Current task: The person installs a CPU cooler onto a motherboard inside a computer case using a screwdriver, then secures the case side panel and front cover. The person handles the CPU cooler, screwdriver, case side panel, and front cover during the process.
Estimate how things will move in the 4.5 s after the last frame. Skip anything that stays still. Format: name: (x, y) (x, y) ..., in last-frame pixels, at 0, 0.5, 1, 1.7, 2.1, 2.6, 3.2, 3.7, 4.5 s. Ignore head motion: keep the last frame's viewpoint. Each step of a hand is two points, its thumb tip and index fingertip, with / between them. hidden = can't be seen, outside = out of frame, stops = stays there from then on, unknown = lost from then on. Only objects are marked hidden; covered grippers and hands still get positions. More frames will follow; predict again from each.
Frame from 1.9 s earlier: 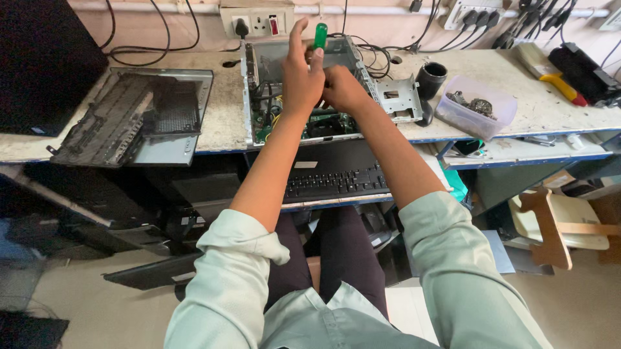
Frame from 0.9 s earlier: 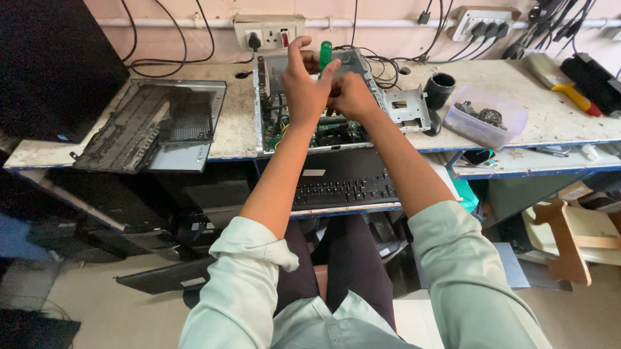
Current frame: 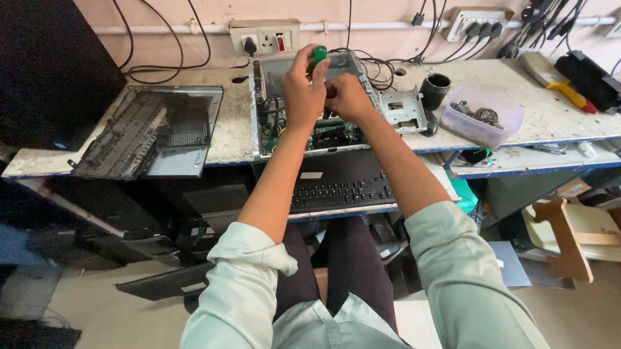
green-handled screwdriver: (318, 58) (319, 67) (321, 63) (319, 65) (319, 61) (345, 57) (352, 80) (347, 97) (344, 87)
left hand: (326, 59)/(318, 48) (334, 66)/(315, 53) (327, 62)/(319, 44) (331, 64)/(315, 46) (332, 61)/(326, 52) (312, 79)/(309, 71) (283, 100)/(285, 85) (280, 108)/(282, 96) (280, 108)/(285, 95)
right hand: (322, 102)/(322, 101) (321, 91)/(323, 92) (320, 84)/(319, 88) (321, 81)/(321, 84) (321, 83)/(320, 88) (338, 73)/(356, 24) (345, 93)/(365, 56) (341, 110)/(358, 73) (332, 97)/(342, 66)

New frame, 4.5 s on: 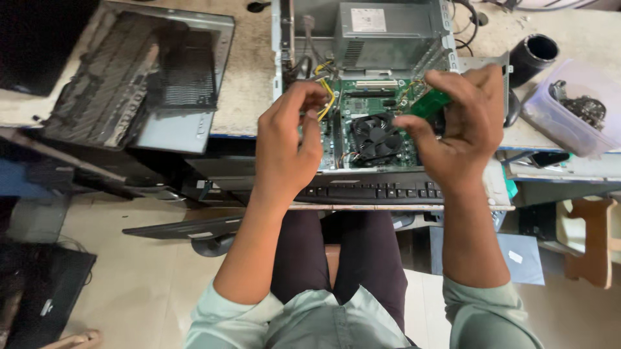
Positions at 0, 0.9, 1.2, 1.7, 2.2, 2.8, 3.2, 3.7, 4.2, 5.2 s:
green-handled screwdriver: (423, 107) (399, 97) (393, 103) (387, 99) (390, 90) (390, 92) (392, 88) (391, 82) (438, 100) (480, 211)
silver metal drive bracket: (490, 78) (490, 78) (490, 78) (490, 78) (490, 78) (490, 78) (490, 78) (490, 78) (490, 78) (481, 94)
left hand: (309, 113)/(321, 95) (305, 110)/(315, 97) (300, 104)/(310, 92) (302, 105)/(312, 95) (303, 105)/(312, 96) (306, 104)/(313, 96) (304, 104)/(312, 92) (305, 106)/(314, 99) (303, 101)/(315, 95) (284, 83)/(312, 91)
right hand: (398, 116)/(432, 69) (403, 119)/(420, 67) (402, 121)/(414, 77) (381, 133)/(397, 82) (391, 120)/(416, 58) (382, 123)/(403, 72) (392, 123)/(414, 71) (410, 112)/(413, 74) (471, 139)/(512, 111) (506, 107)/(522, 106)

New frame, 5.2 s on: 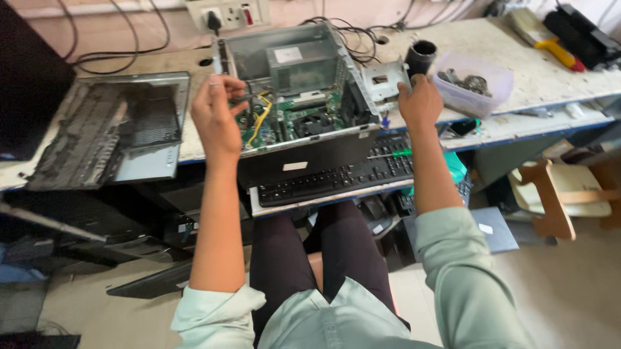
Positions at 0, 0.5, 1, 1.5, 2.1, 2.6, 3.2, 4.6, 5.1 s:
silver metal drive bracket: (385, 82) (425, 35) (253, 92) (249, 92) (249, 92) (248, 92) (246, 93) (246, 94) (254, 109)
left hand: (214, 77)/(239, 85) (189, 82)/(224, 80) (191, 77)/(220, 59) (182, 82)/(231, 70) (193, 86)/(241, 86) (187, 81)/(239, 88) (188, 80)/(238, 89) (185, 78)/(232, 94) (218, 100)/(191, 66)
right hand: (404, 87)/(415, 84) (438, 45)/(454, 39) (270, 105)/(269, 79) (266, 108)/(267, 85) (265, 106)/(269, 82) (265, 106)/(267, 82) (265, 107)/(268, 82) (265, 110)/(268, 86) (271, 132)/(283, 91)

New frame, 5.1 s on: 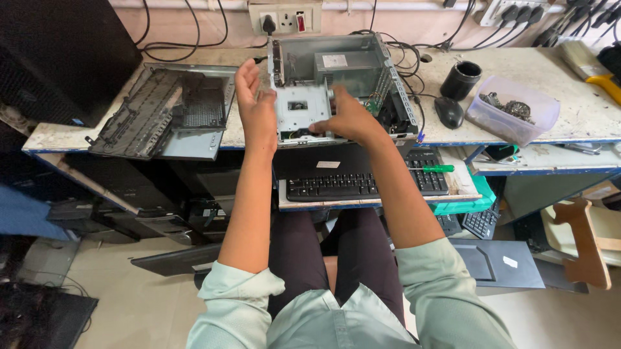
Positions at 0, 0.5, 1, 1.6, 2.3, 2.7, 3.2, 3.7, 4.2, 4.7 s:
perforated metal panel: (203, 104) (203, 104) (203, 104) (203, 103) (211, 93) (237, 61) (395, 55) (359, 1) outside outside
left hand: (272, 95)/(253, 62) (259, 95)/(247, 70) (270, 110)/(260, 90) (187, 121)/(171, 126) (199, 104)/(200, 112) (234, 51)/(233, 62) (327, 89)/(319, 83) (284, 67)/(279, 41) (280, 71)/(270, 45) (286, 82)/(274, 41)
right hand: (314, 131)/(330, 95) (316, 133)/(320, 92) (318, 105)/(324, 83) (326, 96)/(330, 85) (328, 94)/(333, 87) (336, 80)/(336, 81) (353, 73)/(353, 70) (344, 34)/(349, 29) (344, 2)/outside outside

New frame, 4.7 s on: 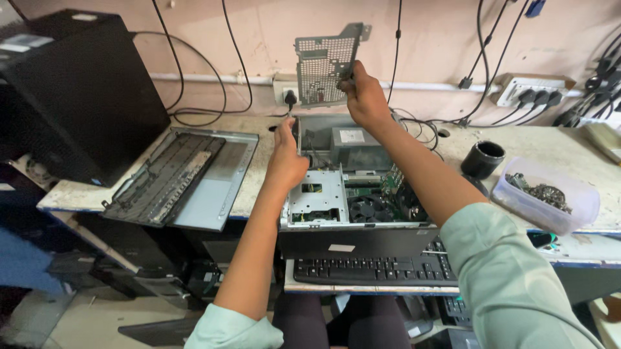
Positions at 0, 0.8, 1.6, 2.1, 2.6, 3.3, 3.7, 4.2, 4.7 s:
perforated metal panel: (327, 68) (326, 69) (321, 72) (317, 73) (316, 74) (317, 85) (317, 80) (317, 104) (316, 144)
left hand: (300, 158)/(291, 120) (295, 159)/(291, 121) (295, 159)/(293, 121) (295, 160)/(293, 123) (295, 160)/(294, 123) (293, 155)/(291, 125) (291, 138)/(286, 125) (270, 126)/(279, 122) (273, 129)/(282, 123)
right hand: (346, 83)/(349, 70) (343, 87)/(349, 76) (338, 90)/(343, 77) (335, 91)/(338, 74) (336, 92)/(336, 76) (335, 101)/(333, 87) (336, 97)/(336, 91) (336, 114)/(335, 108) (341, 141)/(335, 127)

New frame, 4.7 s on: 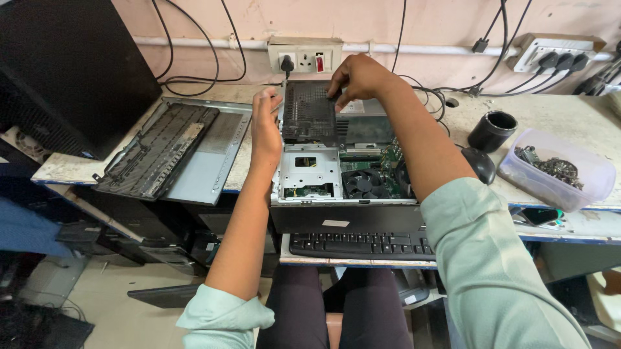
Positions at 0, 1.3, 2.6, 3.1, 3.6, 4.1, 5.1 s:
perforated metal panel: (312, 112) (302, 115) (321, 135) stops
open computer case: (347, 157) (347, 157) (350, 158) (345, 160) (353, 167) (378, 169) (375, 159)
left hand: (265, 96)/(275, 90) (276, 122)/(266, 99) (293, 219)/(276, 219) (286, 221)/(271, 225) (363, 263)/(349, 273) (443, 260)/(431, 263) (281, 188)/(278, 173)
right hand: (340, 109)/(334, 93) (320, 153)/(324, 132) (439, 221)/(456, 215) (446, 214)/(459, 197) (453, 174)/(474, 150) (471, 144)/(483, 130) (457, 168)/(459, 141)

